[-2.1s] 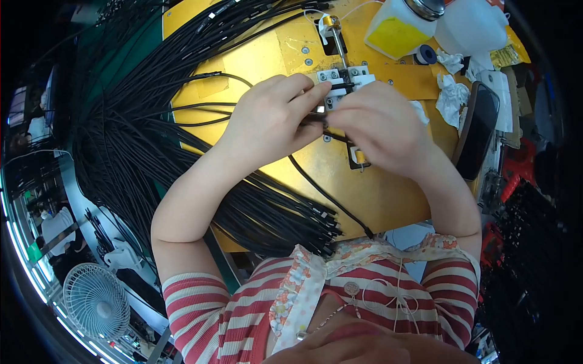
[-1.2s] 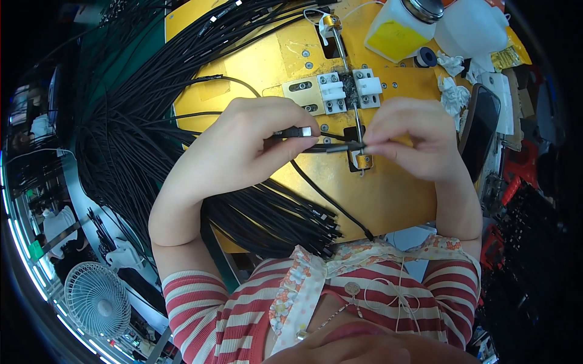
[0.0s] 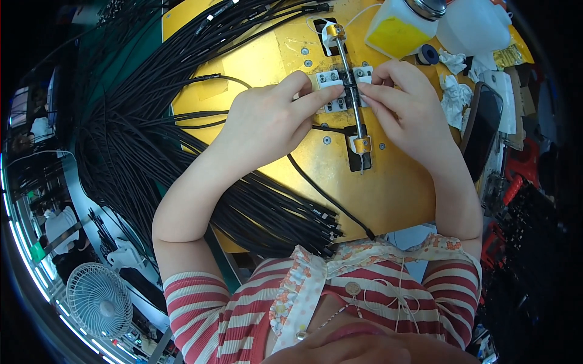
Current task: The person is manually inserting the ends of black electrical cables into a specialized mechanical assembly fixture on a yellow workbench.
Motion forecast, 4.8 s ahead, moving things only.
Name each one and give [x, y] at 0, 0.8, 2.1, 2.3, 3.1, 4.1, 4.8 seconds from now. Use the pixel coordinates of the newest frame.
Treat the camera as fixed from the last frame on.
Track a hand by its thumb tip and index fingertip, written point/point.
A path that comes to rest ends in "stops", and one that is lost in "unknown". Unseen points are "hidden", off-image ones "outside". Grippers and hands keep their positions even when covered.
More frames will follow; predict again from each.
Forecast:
black USB cable: [348, 86] [331, 89] [327, 162] stops
black USB cable: [335, 130] [335, 130] [345, 86] [345, 86] [327, 85] hidden hidden
black USB cable: hidden hidden [335, 130] [335, 130] [335, 130] [338, 106] [345, 86]
left hand: [304, 114]/[336, 91] [300, 110]/[305, 93] [296, 111]/[330, 87] [295, 111]/[330, 88] [294, 101]/[310, 80] [314, 113]/[318, 99] [302, 108]/[335, 89]
right hand: [368, 100]/[369, 93] [378, 94]/[377, 83] [365, 92]/[366, 85] [368, 98]/[368, 89] [366, 103]/[364, 93] [366, 120]/[367, 107] [367, 88]/[369, 82]

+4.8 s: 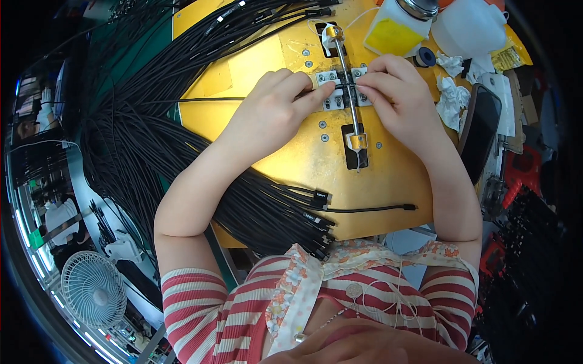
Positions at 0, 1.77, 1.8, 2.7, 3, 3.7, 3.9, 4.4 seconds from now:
black USB cable: [343, 86] [324, 179] stops
bunch of black USB cables: hidden [183, 81] [183, 82] [170, 91] [318, 139] [315, 145] [316, 137] [321, 129]
left hand: [301, 107]/[333, 89] [186, 91]/[180, 72] [186, 90]/[180, 73] [164, 75]/[158, 46] [306, 117]/[326, 87] [316, 122]/[326, 103] [308, 113]/[332, 91] [301, 109]/[331, 90]
right hand: [364, 88]/[366, 82] [369, 101]/[366, 88] [369, 101]/[366, 88] [361, 111]/[356, 96] [352, 132]/[347, 107] [363, 116]/[357, 104] [365, 97]/[361, 90] [366, 95]/[363, 86]

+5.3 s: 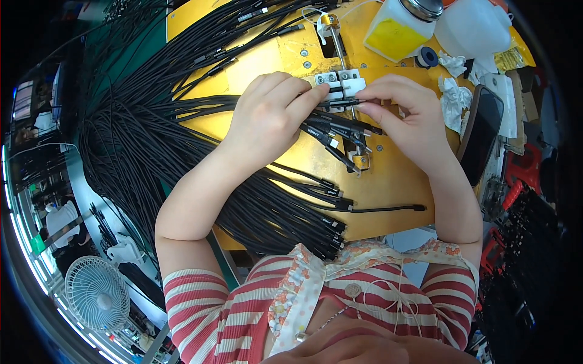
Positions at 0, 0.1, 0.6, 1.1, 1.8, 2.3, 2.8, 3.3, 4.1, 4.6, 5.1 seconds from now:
bunch of black USB cables: [323, 126] [319, 127] [325, 132] [321, 132] [316, 129] [320, 128] [318, 128] [316, 131] [277, 215] [311, 148] [322, 132]
left hand: [295, 114]/[326, 87] [288, 109]/[318, 84] [293, 113]/[334, 88] [300, 111]/[330, 91] [291, 116]/[320, 89] [281, 115]/[334, 88] [286, 117]/[330, 89] [284, 119]/[328, 89] [289, 183]/[295, 164] [309, 125]/[328, 103] [296, 114]/[336, 89]
right hand: [363, 111]/[359, 100] [366, 108]/[363, 99] [362, 90]/[362, 86] [377, 117]/[378, 113] [367, 113]/[364, 103] [363, 89]/[363, 86] [369, 102]/[371, 97] [371, 106]/[370, 100] [317, 211]/[321, 206] [348, 155]/[342, 145] [367, 89]/[367, 83]

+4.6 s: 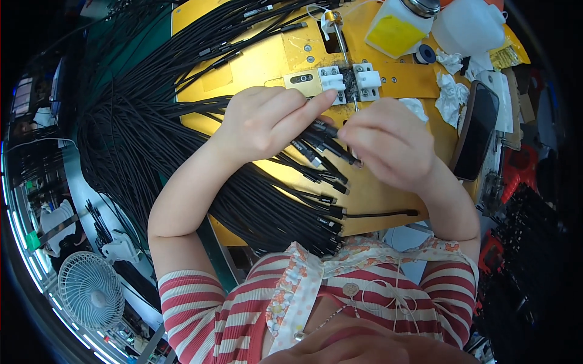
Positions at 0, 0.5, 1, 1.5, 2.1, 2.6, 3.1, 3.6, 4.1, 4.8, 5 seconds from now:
bunch of black USB cables: [312, 139] [322, 125] [322, 124] [322, 125] [321, 125] [322, 124] [319, 126] [303, 147] [315, 156] [310, 131] [322, 125]
left hand: [309, 117]/[329, 95] [297, 108]/[337, 83] [301, 108]/[338, 84] [300, 110]/[332, 87] [291, 107]/[334, 83] [291, 106]/[331, 82] [287, 108]/[328, 82] [288, 112]/[323, 84] [313, 137]/[328, 117] [315, 111]/[333, 95] [310, 109]/[340, 84]
right hand: [350, 144]/[344, 133] [366, 83]/[366, 77] [378, 98]/[370, 82] [372, 109]/[369, 102] [365, 82]/[364, 78] [365, 89]/[369, 87] [367, 98]/[367, 91] [344, 116]/[336, 103] [344, 144]/[346, 132] [363, 112]/[357, 101] [369, 88]/[367, 80]

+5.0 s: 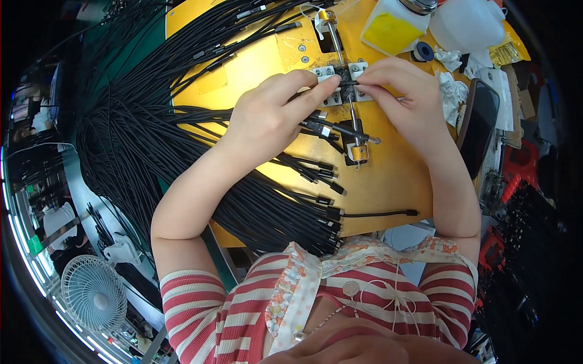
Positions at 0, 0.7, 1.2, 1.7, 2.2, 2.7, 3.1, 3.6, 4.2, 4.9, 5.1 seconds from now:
bunch of black USB cables: [317, 126] [317, 123] [312, 130] [311, 164] [317, 131] [314, 127] [312, 124] [304, 108] [306, 120] hidden hidden
black USB cable: hidden hidden hidden hidden hidden hidden hidden [334, 93] [339, 81] [337, 90] [338, 95]
left hand: [305, 111]/[335, 84] [294, 106]/[325, 85] [288, 120]/[309, 87] [299, 159]/[318, 133] [290, 111]/[334, 87] [300, 106]/[325, 84] [292, 114]/[326, 85] [285, 105]/[317, 80] [291, 107]/[327, 83] [273, 105]/[323, 82] [291, 115]/[329, 86]
right hand: [364, 88]/[362, 80] [361, 93]/[361, 89] [369, 117]/[367, 113] [356, 146]/[357, 141] [362, 94]/[362, 87] [360, 88]/[360, 83] [367, 107]/[362, 97] [364, 102]/[359, 92] [354, 84]/[355, 79] [364, 100]/[364, 87] [366, 103]/[363, 85]

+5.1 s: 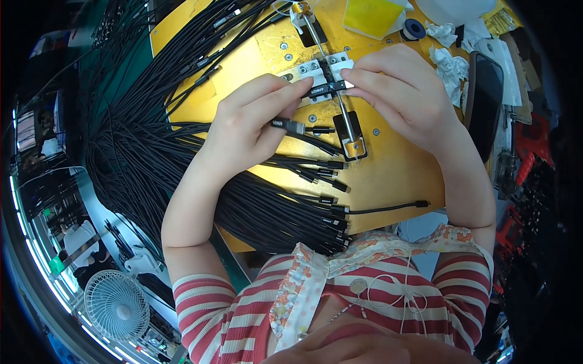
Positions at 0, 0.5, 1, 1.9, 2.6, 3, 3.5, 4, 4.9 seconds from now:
black USB cable: [324, 89] [330, 109] [326, 125] hidden hidden hidden hidden hidden hidden
black USB cable: [286, 125] [274, 118] [272, 130] [303, 145] [323, 78] [325, 82] [328, 74] [327, 73] [288, 70]
left hand: [281, 116]/[313, 81] [315, 122]/[313, 118] [319, 134]/[321, 123] [320, 161]/[326, 112] [306, 97]/[308, 77] [312, 96]/[314, 79] [291, 103]/[317, 78] unknown
right hand: [355, 93]/[347, 75] [344, 101]/[370, 117] [337, 139]/[353, 131] [334, 156]/[330, 144] [348, 80]/[346, 67] [347, 83]/[350, 74] [347, 79]/[346, 71] [355, 82]/[348, 67] [370, 127]/[359, 115]

